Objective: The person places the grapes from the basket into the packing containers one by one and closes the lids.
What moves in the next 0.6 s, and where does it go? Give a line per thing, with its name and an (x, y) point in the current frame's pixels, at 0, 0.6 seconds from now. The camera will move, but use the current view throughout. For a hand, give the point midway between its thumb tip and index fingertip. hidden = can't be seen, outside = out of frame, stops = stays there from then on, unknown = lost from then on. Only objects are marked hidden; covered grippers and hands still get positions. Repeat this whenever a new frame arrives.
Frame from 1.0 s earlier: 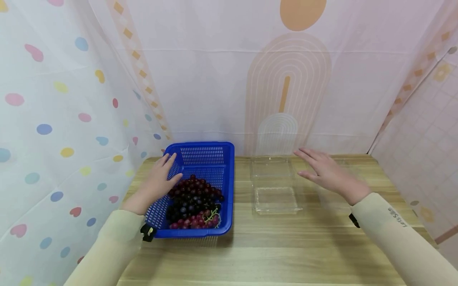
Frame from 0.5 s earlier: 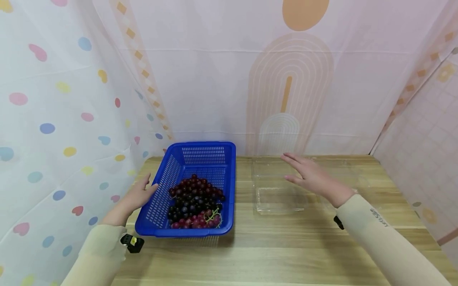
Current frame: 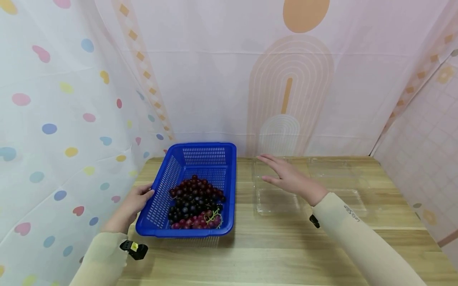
right hand: (248, 166) (212, 162)

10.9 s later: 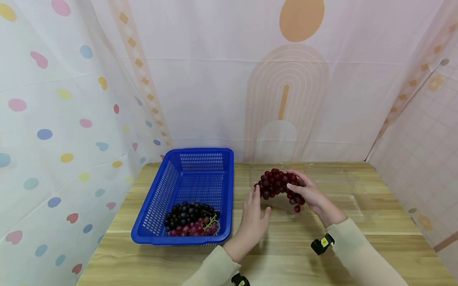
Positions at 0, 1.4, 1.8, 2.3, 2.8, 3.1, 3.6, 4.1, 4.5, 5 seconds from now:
bunch of dark red grapes: (279, 184) (276, 191) (276, 194) (275, 196) (275, 197) stops
left hand: (252, 194) (242, 203) stops
right hand: (275, 177) (273, 183) (269, 186) (267, 190) (268, 193) (268, 192) (260, 192) stops

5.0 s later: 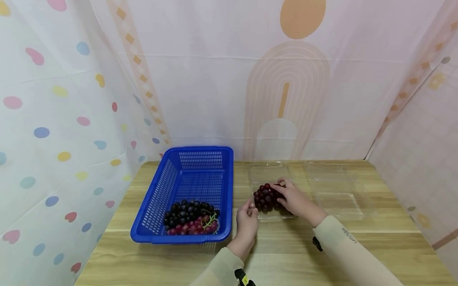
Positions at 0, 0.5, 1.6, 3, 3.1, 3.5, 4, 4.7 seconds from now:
right hand: (262, 191) (269, 191) (259, 191) (284, 168) (284, 167) (286, 160) (288, 154) (292, 165)

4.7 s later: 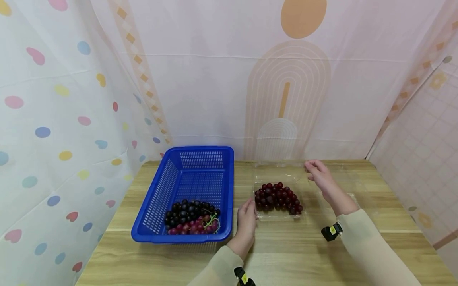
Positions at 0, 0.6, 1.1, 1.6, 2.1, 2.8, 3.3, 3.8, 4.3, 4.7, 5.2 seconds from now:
right hand: (293, 164) (295, 181) (296, 198) (293, 207) (291, 213) (292, 213) (292, 213) (292, 213) (299, 212) (299, 189) (291, 184)

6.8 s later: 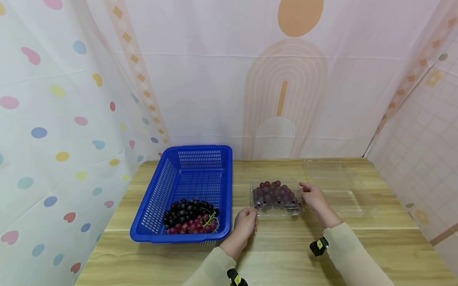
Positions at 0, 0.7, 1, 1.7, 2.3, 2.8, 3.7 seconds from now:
left hand: (247, 213) (246, 213) (246, 212) (264, 229) (260, 206) (206, 177) (138, 189)
right hand: (290, 188) (290, 187) (290, 187) (290, 185) (287, 183) (282, 180) (261, 178)

